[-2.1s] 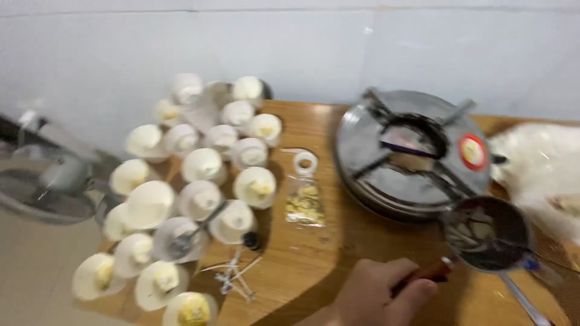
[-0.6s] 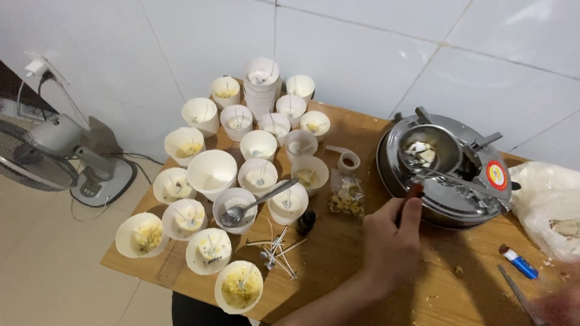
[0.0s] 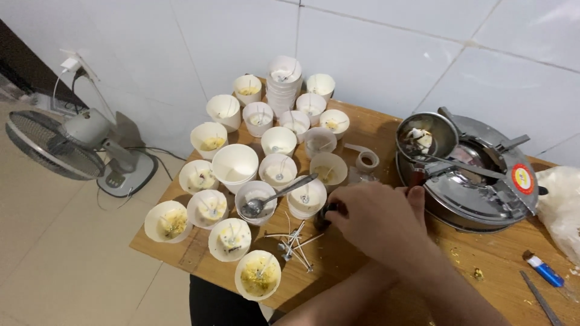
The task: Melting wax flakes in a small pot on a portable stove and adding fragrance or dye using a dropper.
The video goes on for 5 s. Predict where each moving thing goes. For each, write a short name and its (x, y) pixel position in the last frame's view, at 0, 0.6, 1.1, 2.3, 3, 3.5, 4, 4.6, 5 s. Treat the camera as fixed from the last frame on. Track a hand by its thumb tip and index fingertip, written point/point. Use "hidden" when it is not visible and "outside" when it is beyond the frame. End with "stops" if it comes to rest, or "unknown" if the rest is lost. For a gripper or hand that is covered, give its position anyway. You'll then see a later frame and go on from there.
small steel pot with wooden handle: (426, 139) (420, 137) (444, 151) (449, 154) (448, 153) (450, 148) (449, 151) (451, 151) (497, 152)
long metal stirring spoon: (464, 166) (473, 177) (480, 187) (481, 190) (481, 189) (481, 187) (480, 184) (482, 186) (509, 193)
glass dropper with black bulb cap: (330, 210) (374, 180) (486, 135) (492, 136) (492, 134) (360, 195) (338, 203) (324, 217) (324, 217)
left hand: (407, 193)/(409, 215) (409, 196)/(412, 216) (429, 203)/(430, 225) (433, 206)/(431, 230) (432, 207)/(433, 227) (436, 200)/(426, 228) (426, 203)/(425, 223) (433, 204)/(433, 226) (478, 210)/(465, 209)
right hand: (330, 214)/(332, 209) (398, 179)/(397, 172) (515, 130)/(522, 130) (524, 131)/(526, 133) (518, 131)/(521, 133) (380, 195)/(380, 182) (343, 205)/(344, 197) (509, 204)/(539, 167) (553, 173)/(548, 176)

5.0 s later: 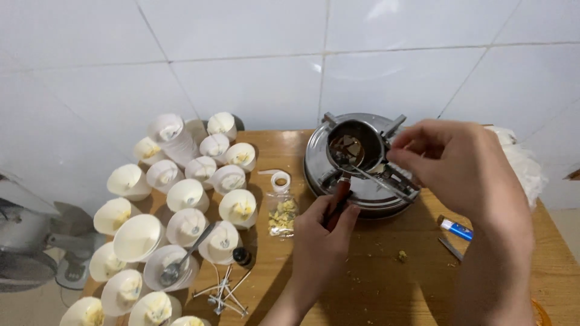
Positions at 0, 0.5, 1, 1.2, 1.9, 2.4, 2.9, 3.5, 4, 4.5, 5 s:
small steel pot with wooden handle: (354, 148) (375, 129) (367, 143) (361, 140) (361, 139) (358, 140) (356, 138) (362, 141) stops
long metal stirring spoon: (376, 180) (401, 136) (389, 113) (374, 124) (376, 116) (372, 111) (382, 127) (389, 124) (384, 121) (387, 117) (382, 128)
left hand: (355, 205)/(350, 205) (357, 178)/(358, 192) (344, 188)/(341, 205) (343, 187)/(342, 191) (344, 189)/(340, 191) (343, 189)/(339, 192) (342, 188)/(339, 192) (345, 191)/(341, 201) stops
right hand: (391, 156)/(391, 159) (406, 140)/(411, 138) (398, 94)/(389, 104) (382, 109)/(378, 120) (390, 110)/(378, 117) (391, 104)/(381, 111) (398, 105)/(389, 122) (395, 108)/(386, 121) (394, 107)/(386, 119) (393, 102)/(388, 116) (390, 107)/(383, 118)

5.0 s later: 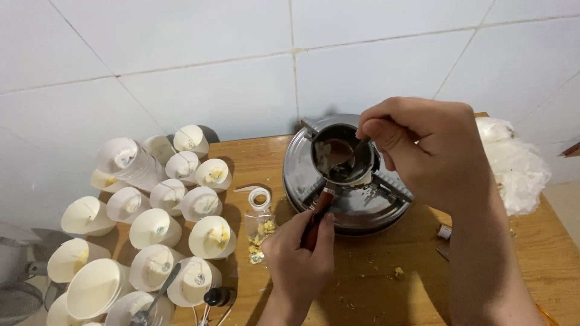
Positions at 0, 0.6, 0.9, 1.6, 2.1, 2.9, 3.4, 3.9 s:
small steel pot with wooden handle: (342, 155) (349, 159) (349, 158) (347, 149) (343, 149) (321, 146) stops
long metal stirring spoon: (361, 145) (366, 140) (372, 136) (376, 123) (369, 128) (363, 129) (358, 115) (354, 126)
left hand: (328, 216)/(324, 228) (335, 219)/(324, 246) (333, 218)/(325, 240) (329, 211)/(326, 219) (326, 212)/(323, 210) (316, 210)/(311, 210) stops
right hand: (368, 120)/(362, 133) (379, 115)/(372, 137) (374, 118)/(371, 132) (395, 109)/(383, 125) (389, 107)/(376, 123) (386, 104)/(372, 124) (392, 89)/(376, 104) (372, 109)/(360, 121)

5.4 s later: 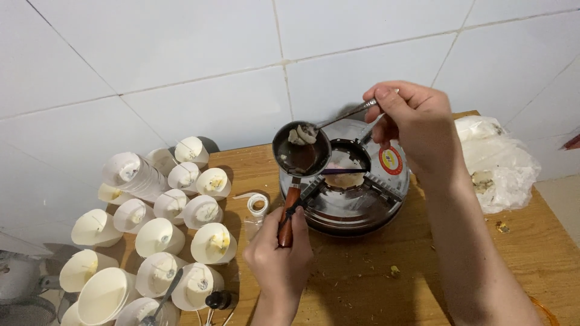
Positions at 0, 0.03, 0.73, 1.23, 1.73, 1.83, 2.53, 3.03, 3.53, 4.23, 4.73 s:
small steel pot with wooden handle: (301, 150) (302, 150) (354, 113) (335, 116) (317, 112) (316, 112) (325, 116) (322, 111) (323, 114) (320, 100) (318, 105)
long metal stirring spoon: (345, 114) (346, 113) (410, 79) (390, 105) (367, 98) (366, 96) (368, 99) (359, 106) (366, 93) (369, 97) (355, 105)
left hand: (296, 212)/(294, 213) (296, 212)/(293, 213) (303, 151)/(299, 187) (299, 149)/(285, 188) (287, 143)/(260, 179) (286, 143)/(266, 180) (289, 149)/(286, 173) (286, 147)/(283, 174) (285, 148)/(274, 180) (283, 148)/(289, 158) (284, 148)/(286, 162)
right hand: (378, 94)/(365, 104) (379, 93)/(364, 104) (444, 64)/(425, 76) (428, 73)/(408, 94) (410, 75)/(399, 83) (415, 71)/(402, 79) (396, 80)/(382, 96) (394, 79)/(381, 93) (415, 66)/(397, 79) (407, 71)/(391, 88) (395, 74)/(382, 90)

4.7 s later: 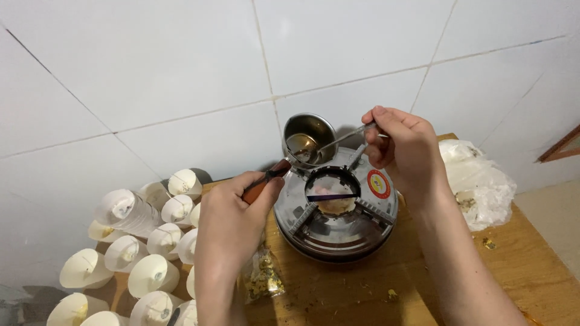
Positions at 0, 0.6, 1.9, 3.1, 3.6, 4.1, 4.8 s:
long metal stirring spoon: (343, 139) (348, 125) (349, 129) (352, 133) (348, 140) (354, 129) (349, 132)
left hand: (279, 183)/(282, 195) (277, 184)/(286, 184) (285, 181)/(294, 185) (282, 185)/(288, 181) (283, 182)/(287, 189) (282, 183)/(286, 183) (280, 187)/(288, 179)
right hand: (376, 110)/(366, 124) (386, 106)/(370, 118) (393, 108)/(385, 115) (387, 116)/(372, 132) (382, 114)/(369, 130) (397, 106)/(384, 118) (384, 117)/(368, 130)

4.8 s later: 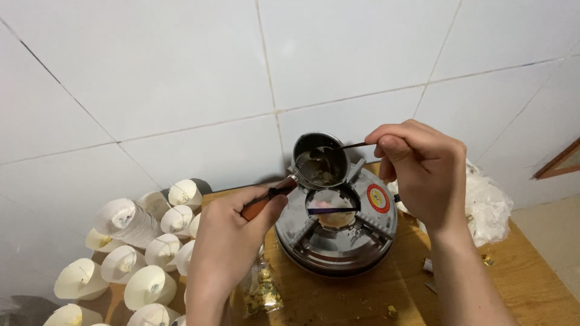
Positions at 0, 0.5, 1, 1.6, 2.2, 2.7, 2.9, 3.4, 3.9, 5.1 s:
small steel pot with wooden handle: (319, 161) (320, 161) (320, 162) (338, 161) (341, 168) (342, 169) (343, 169) (338, 168) (317, 152) (316, 162)
long metal stirring spoon: (352, 146) (352, 152) (355, 139) (355, 164) (366, 176) (386, 165) (371, 173) (385, 153) (345, 153) (359, 151)
left hand: (283, 198)/(291, 190) (286, 196)/(291, 191) (284, 198)/(291, 189) (285, 201)/(297, 199) (286, 206)/(292, 214) (286, 209)/(294, 213) (286, 209)/(294, 212) (287, 206)/(293, 200) (284, 196)/(287, 192) (281, 201)/(289, 185)
right hand: (386, 132)/(371, 144) (389, 127)/(376, 140) (395, 125)/(379, 137) (398, 151)/(381, 163) (404, 176)/(391, 191) (431, 163)/(413, 174) (412, 166)/(392, 178) (415, 133)/(400, 151) (381, 131)/(369, 141) (386, 131)/(371, 146)

